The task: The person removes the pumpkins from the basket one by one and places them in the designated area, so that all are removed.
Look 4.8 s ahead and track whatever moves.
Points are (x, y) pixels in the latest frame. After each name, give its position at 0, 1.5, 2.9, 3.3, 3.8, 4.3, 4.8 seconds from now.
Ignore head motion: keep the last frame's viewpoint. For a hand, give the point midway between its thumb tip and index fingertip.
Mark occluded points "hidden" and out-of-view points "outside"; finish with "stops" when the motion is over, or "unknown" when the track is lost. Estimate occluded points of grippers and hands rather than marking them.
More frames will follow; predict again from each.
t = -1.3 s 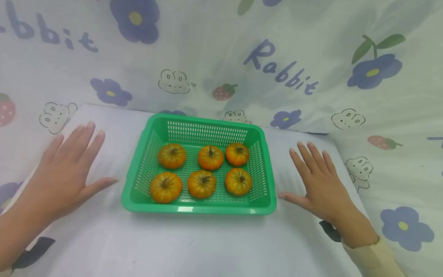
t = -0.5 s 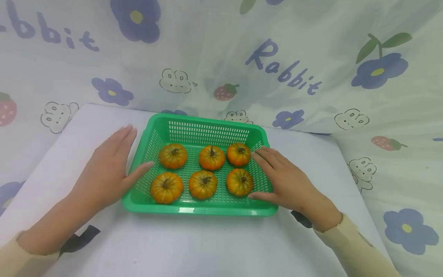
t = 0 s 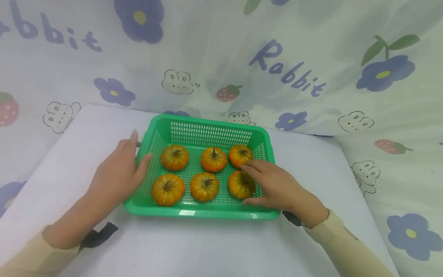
small orange pumpkin: (242, 185) (240, 185) (238, 184) (237, 182) (240, 178) (255, 168) (277, 152)
left hand: (135, 145) (136, 163) stops
right hand: (238, 187) (239, 188) (237, 184) (237, 183) (241, 179) (256, 170) (278, 155)

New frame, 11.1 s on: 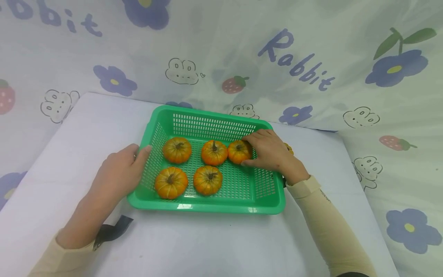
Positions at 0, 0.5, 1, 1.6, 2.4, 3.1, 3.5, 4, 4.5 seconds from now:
small orange pumpkin: (239, 152) (238, 151) (238, 150) (250, 139) (298, 136) (311, 149) (307, 153) (303, 156) (303, 156)
right hand: (239, 152) (238, 151) (239, 149) (252, 141) (299, 139) (314, 151) (311, 156) (306, 158) (304, 159)

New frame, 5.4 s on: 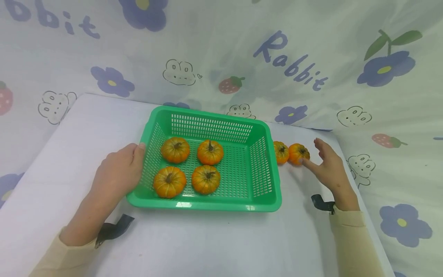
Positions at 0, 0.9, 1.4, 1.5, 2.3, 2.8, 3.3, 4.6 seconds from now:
small orange pumpkin: (210, 152) (210, 152) (210, 152) (210, 152) (210, 153) (210, 153) (210, 153) (219, 140)
right hand: (306, 149) (243, 130) (213, 136) (210, 138) (207, 152) (207, 153) (207, 153) (219, 140)

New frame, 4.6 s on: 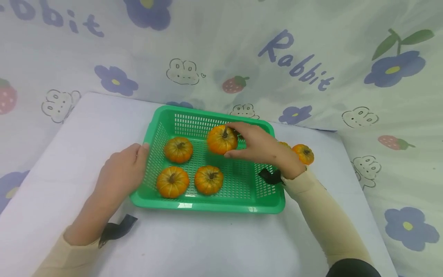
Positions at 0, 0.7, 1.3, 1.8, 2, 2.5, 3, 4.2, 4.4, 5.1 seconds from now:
small orange pumpkin: (222, 140) (288, 131) (323, 141) (329, 149) (327, 152) (321, 157) stops
right hand: (222, 140) (289, 134) (323, 142) (332, 151) (330, 153) (324, 158) (322, 160) (305, 135) (276, 139) (208, 176)

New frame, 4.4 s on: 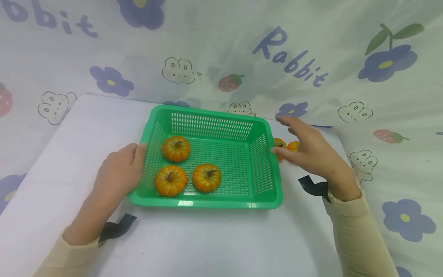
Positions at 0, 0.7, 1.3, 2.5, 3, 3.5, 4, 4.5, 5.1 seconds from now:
small orange pumpkin: (207, 178) (207, 178) (207, 177) (204, 178) (204, 179) (204, 179) (205, 174) (233, 164) (280, 160)
right hand: (271, 135) (206, 174) (207, 175) (202, 178) (203, 178) (202, 178) (204, 174) (234, 165) (282, 162)

